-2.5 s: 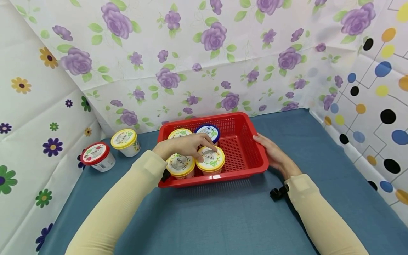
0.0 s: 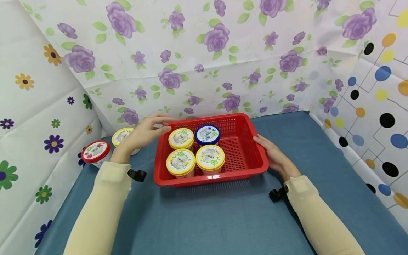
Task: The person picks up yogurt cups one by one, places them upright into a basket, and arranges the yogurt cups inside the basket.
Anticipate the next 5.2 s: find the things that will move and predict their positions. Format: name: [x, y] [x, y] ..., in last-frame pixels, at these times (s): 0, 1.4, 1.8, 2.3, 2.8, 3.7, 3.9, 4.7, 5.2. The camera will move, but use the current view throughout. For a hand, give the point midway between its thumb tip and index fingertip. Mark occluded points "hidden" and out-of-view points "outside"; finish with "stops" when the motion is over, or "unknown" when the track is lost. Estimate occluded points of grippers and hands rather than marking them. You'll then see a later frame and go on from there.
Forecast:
left hand: [172, 125] [142, 128] [137, 130] [133, 134] stops

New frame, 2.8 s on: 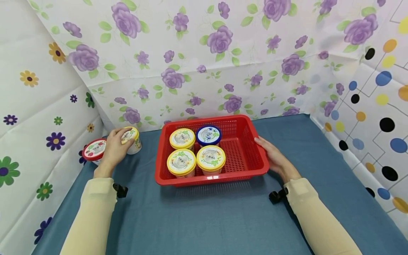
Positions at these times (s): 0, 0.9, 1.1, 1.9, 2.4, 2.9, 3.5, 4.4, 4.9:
yogurt cup with yellow lid: [130, 140] [130, 140] [130, 140] [130, 140] [130, 140] [133, 136] [137, 123] [143, 108] [149, 106]
left hand: [132, 133] [133, 135] [133, 134] [133, 134] [133, 134] [136, 130] [138, 119] [144, 105] [149, 102]

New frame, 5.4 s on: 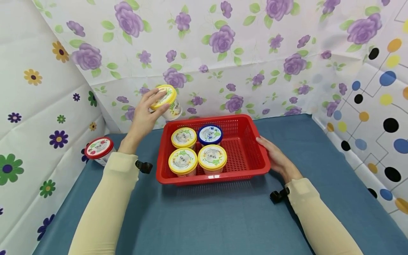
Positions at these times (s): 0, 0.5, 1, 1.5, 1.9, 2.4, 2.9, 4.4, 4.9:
yogurt cup with yellow lid: [166, 102] [177, 100] [188, 98] [196, 100] [203, 102] [214, 107] [221, 112] [234, 124] [237, 125]

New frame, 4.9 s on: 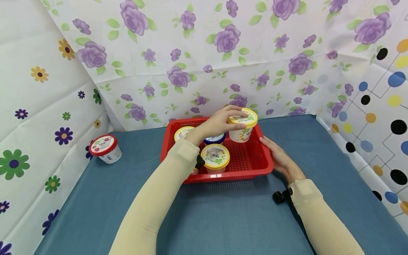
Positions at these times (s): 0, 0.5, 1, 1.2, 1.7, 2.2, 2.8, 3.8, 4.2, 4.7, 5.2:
yogurt cup with yellow lid: [242, 125] [240, 125] [240, 126] [240, 126] [241, 131] [241, 134] [241, 138] stops
left hand: [242, 122] [241, 121] [241, 122] [242, 123] [243, 129] [244, 134] [242, 140] [236, 140] stops

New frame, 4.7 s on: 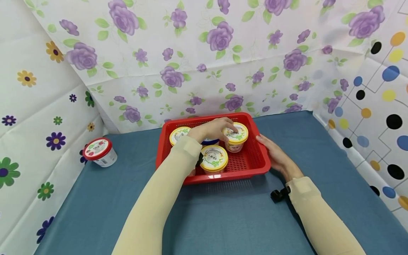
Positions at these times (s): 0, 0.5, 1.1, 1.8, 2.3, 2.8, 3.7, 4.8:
left hand: [230, 136] [231, 138] [230, 137] [230, 137] [229, 136] [229, 128] [202, 114] [151, 117]

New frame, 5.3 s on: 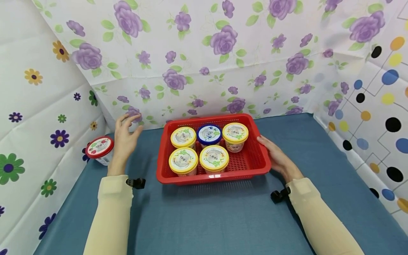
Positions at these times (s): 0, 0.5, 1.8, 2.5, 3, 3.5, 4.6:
left hand: [141, 121] [130, 129] [103, 141] [104, 146] [106, 147] stops

